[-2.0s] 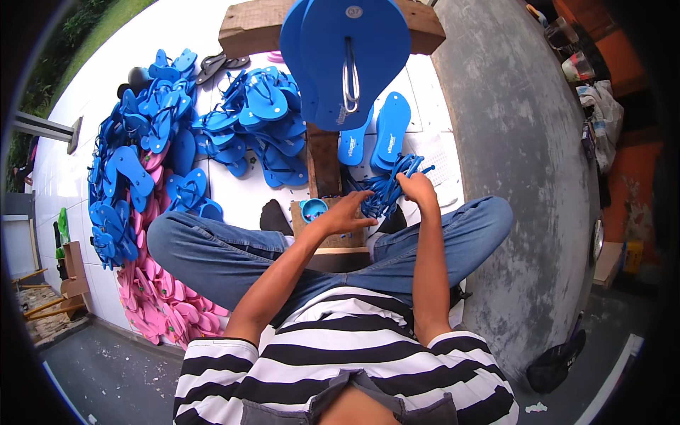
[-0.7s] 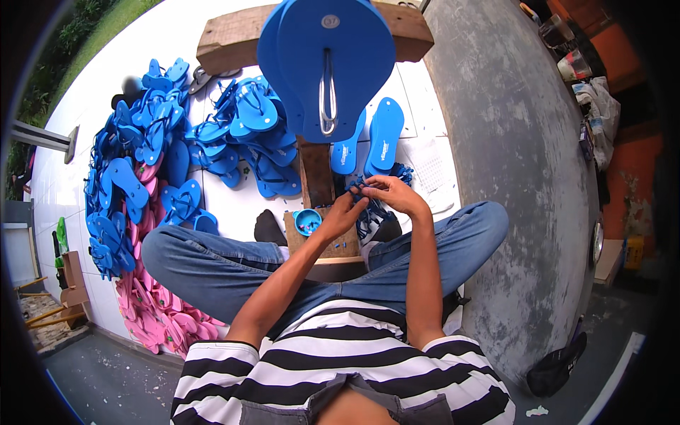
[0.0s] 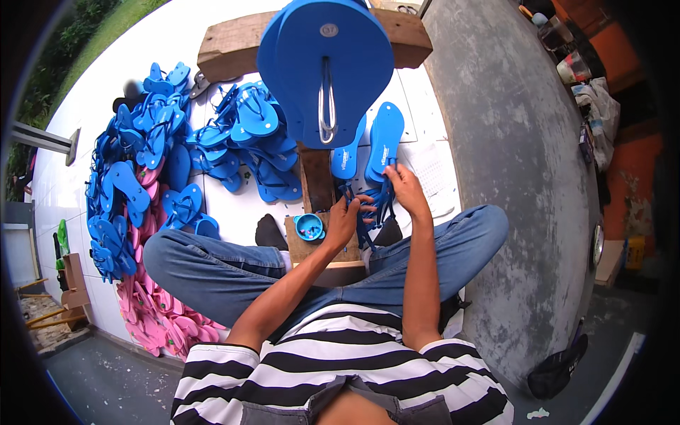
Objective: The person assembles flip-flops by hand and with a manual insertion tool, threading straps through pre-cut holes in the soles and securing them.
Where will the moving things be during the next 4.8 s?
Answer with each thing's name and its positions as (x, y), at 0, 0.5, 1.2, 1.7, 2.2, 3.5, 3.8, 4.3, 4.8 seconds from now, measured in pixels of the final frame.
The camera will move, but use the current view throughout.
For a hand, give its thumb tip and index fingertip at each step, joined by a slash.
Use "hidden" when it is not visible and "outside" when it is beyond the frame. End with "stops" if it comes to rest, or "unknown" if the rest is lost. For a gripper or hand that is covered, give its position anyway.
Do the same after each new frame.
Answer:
blue flip-flop strap: (387, 191) (437, 186) (414, 173) (360, 219) (456, 213) (340, 268) (340, 268) (338, 248) (332, 226)
blue flip-flop strap: (352, 207) (356, 211) (366, 206) (324, 219) (218, 248) (310, 211) (314, 213) (329, 243) (339, 263)
left hand: (358, 197)/(365, 197) (359, 198)/(359, 197) (371, 210)/(361, 196) (330, 212)/(332, 223) (207, 252)/(218, 259) (309, 213)/(324, 212) (321, 221)/(323, 221) (317, 267)/(315, 258) (328, 280)/(325, 262)
right hand: (387, 168)/(384, 176) (476, 166)/(465, 165) (436, 146)/(418, 147) (372, 194)/(367, 210) (476, 175)/(462, 189) (327, 249)/(332, 222) (339, 255)/(347, 238) (357, 255)/(358, 252) (370, 233)/(367, 216)

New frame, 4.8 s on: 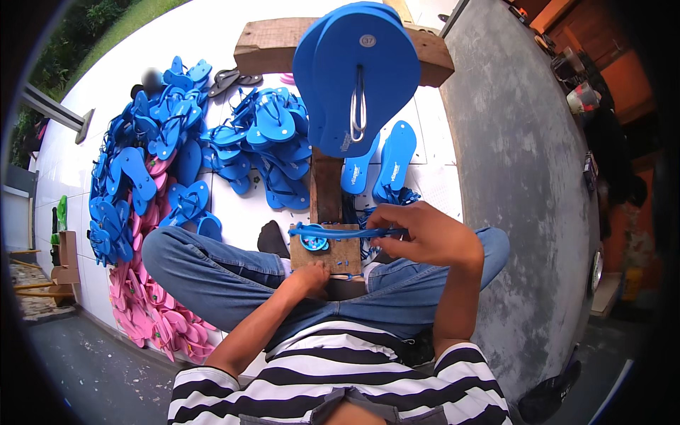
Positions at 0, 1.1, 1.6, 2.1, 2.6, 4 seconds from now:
blue flip-flop strap: (345, 232) (280, 177) (316, 196) (363, 156) (363, 140) (397, 169)
blue flip-flop strap: (338, 277) (324, 262) stops
blue flip-flop sole: (361, 83) (361, 83) (361, 83) (361, 83) (363, 78) (359, 101)
left hand: (326, 292)/(325, 274) (278, 161)/(284, 145) (329, 209)/(334, 198) (331, 182)/(329, 151) (334, 55)/(338, 11) (359, 92)/(353, 57)
right hand: (379, 245)/(377, 228) (324, 213)/(323, 215) (327, 186)/(326, 168) (375, 168)/(379, 148) (364, 158)/(375, 147) (389, 123)/(412, 84)

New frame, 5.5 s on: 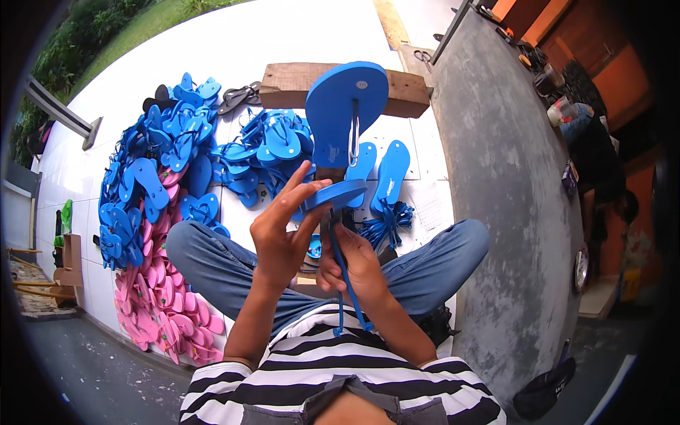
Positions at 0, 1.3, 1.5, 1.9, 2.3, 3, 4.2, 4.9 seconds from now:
blue flip-flop strap: (345, 274) hidden hidden hidden (368, 189) (382, 215) (357, 210) (342, 214)
blue flip-flop sole: (335, 195) (371, 194) (373, 186) (368, 109) (367, 118) stops
left hand: (325, 209)/(317, 186) (351, 198)/(341, 170) (347, 196)/(337, 162) (341, 114)/(319, 114) (352, 199)/(349, 194) (339, 236)/(341, 232) (350, 236)/(355, 235) (318, 241)/(321, 231)
right hand: (346, 225)/(321, 243) (362, 195)/(382, 174) (359, 200)/(386, 158) (360, 133)/(430, 109) (365, 201)/(373, 190) (386, 251)/(390, 247) (369, 186)/(371, 182) (391, 194)/(389, 195)

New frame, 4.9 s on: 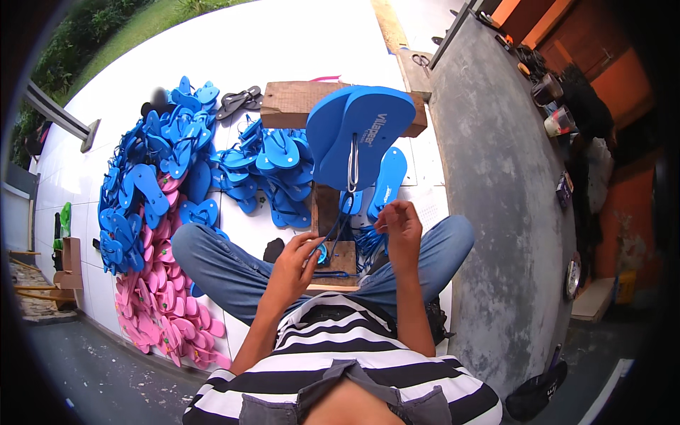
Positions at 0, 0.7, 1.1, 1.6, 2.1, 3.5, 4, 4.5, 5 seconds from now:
blue flip-flop strap: (340, 225) (355, 238) (342, 225) (345, 232) (355, 232) (326, 254) (345, 259) (329, 369) (325, 323)
blue flip-flop sole: (367, 138) (367, 138) (367, 138) (364, 135) (367, 133) (363, 166) (369, 183) (374, 312) (337, 239)
left hand: (317, 251)/(319, 241) (352, 221)/(354, 220) (336, 181)/(336, 182) (341, 108)/(345, 77) (362, 125)/(356, 104) (353, 140)/(366, 145) (367, 159)/(377, 156) (372, 256)/(372, 246) (326, 214)/(336, 214)
right hand: (388, 206)/(386, 207) (363, 213)/(347, 202) (364, 195)/(366, 188) (355, 192)/(361, 189) (345, 188)/(358, 183) (373, 163)/(381, 144) (354, 177)/(361, 140) (355, 282)/(364, 250) (330, 255)/(339, 253)

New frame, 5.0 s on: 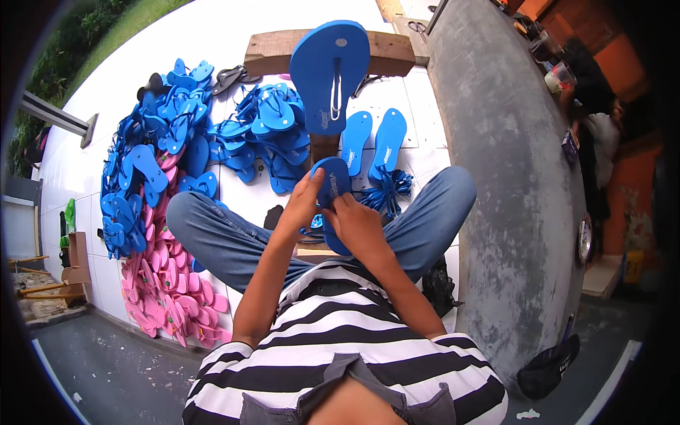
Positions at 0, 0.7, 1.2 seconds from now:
blue flip-flop strap: (317, 277) (316, 224) hidden
blue flip-flop sole: (335, 197) (336, 183) (320, 152)
left hand: (322, 169)/(333, 171) (331, 193)/(331, 171) (340, 170)/(307, 142)
right hand: (329, 214)/(338, 211) (352, 195)/(360, 175) (343, 163)/(357, 144)

